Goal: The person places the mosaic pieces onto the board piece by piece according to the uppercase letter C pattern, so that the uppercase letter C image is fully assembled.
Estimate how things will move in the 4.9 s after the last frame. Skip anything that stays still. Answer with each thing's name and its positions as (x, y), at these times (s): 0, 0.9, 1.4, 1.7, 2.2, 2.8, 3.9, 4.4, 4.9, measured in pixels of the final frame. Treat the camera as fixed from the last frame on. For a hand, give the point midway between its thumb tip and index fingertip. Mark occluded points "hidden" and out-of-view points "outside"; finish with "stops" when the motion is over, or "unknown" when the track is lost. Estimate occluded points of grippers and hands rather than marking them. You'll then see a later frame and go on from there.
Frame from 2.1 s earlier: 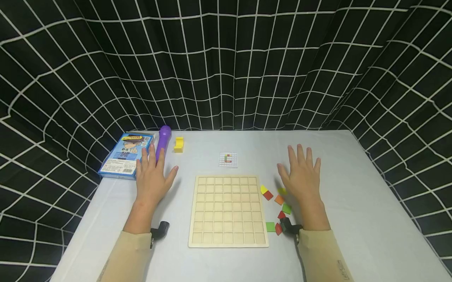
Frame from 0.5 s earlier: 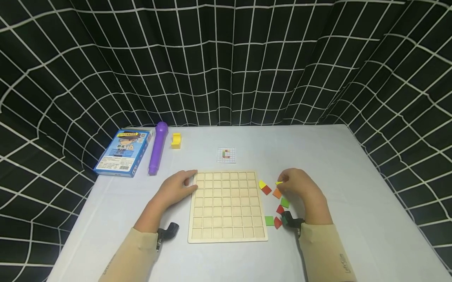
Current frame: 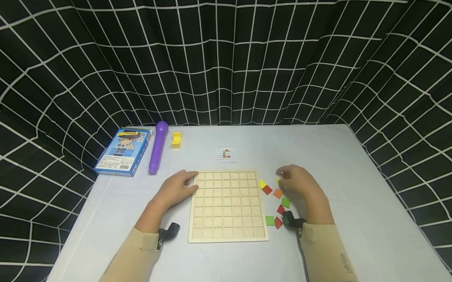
yellow quarter-circle tile: (279, 182) (266, 169) (244, 175) (239, 181) stops
red square tile: (267, 190) (267, 190) (267, 190) (267, 190) (267, 190) (267, 190) (269, 178) (244, 175) (230, 182)
right hand: (284, 177) (269, 171) (247, 176) (240, 182) (240, 184) (264, 174) (277, 182) (251, 179) (238, 184)

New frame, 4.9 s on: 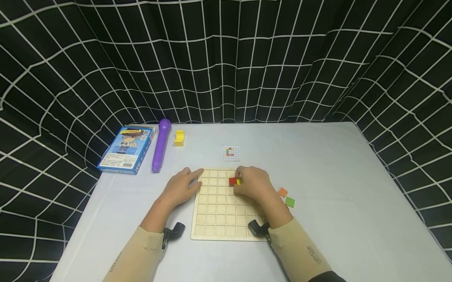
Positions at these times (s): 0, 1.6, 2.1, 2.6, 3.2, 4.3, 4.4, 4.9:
yellow quarter-circle tile: hidden (268, 181) (269, 179) (257, 168) (229, 175) (223, 182) stops
right hand: (241, 184) (274, 180) (273, 182) (262, 168) (232, 176) (242, 173) (248, 171) (286, 193)

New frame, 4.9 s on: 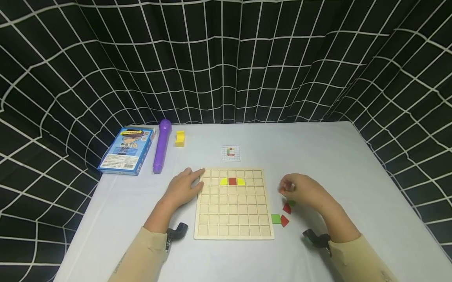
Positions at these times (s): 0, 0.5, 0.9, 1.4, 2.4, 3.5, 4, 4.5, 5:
green square tile: (292, 203) (293, 199) (276, 185) (237, 190) (224, 189) stops
green square tile: (276, 219) (276, 219) (276, 219) (276, 219) (276, 219) (258, 200) (228, 200) (224, 199) (224, 198)
right hand: (288, 192) (299, 202) (283, 187) (243, 189) (244, 193) (265, 202) (234, 202) (231, 199) (263, 195)

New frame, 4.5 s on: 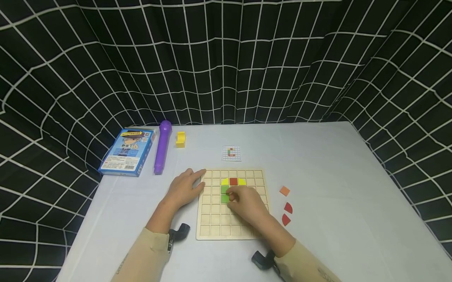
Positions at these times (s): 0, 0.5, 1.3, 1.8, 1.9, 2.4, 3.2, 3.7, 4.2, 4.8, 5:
red quarter-circle tile: (288, 208) (288, 206) (287, 203) (280, 203) (279, 204) (281, 203) (231, 208) (225, 208) stops
right hand: (232, 199) (264, 195) (292, 207) (287, 205) (286, 204) (286, 207) (236, 211) (230, 213) (244, 199) (292, 194) (290, 193)

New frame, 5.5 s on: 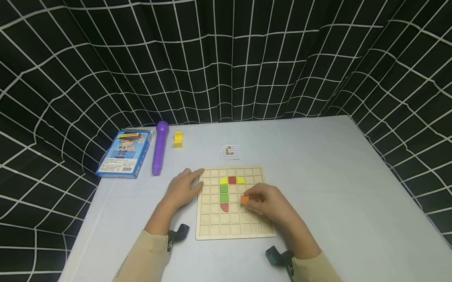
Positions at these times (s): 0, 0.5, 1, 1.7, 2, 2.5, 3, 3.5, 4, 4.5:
orange square tile: (244, 200) (236, 206) stops
red quarter-circle tile: (285, 217) (285, 217) (285, 216) (285, 216) (285, 213) (289, 211) (268, 204) (245, 205) stops
right hand: (250, 201) (241, 208) (246, 202) (288, 219) (289, 217) (293, 215) (271, 208) (249, 208) (249, 207) (271, 157)

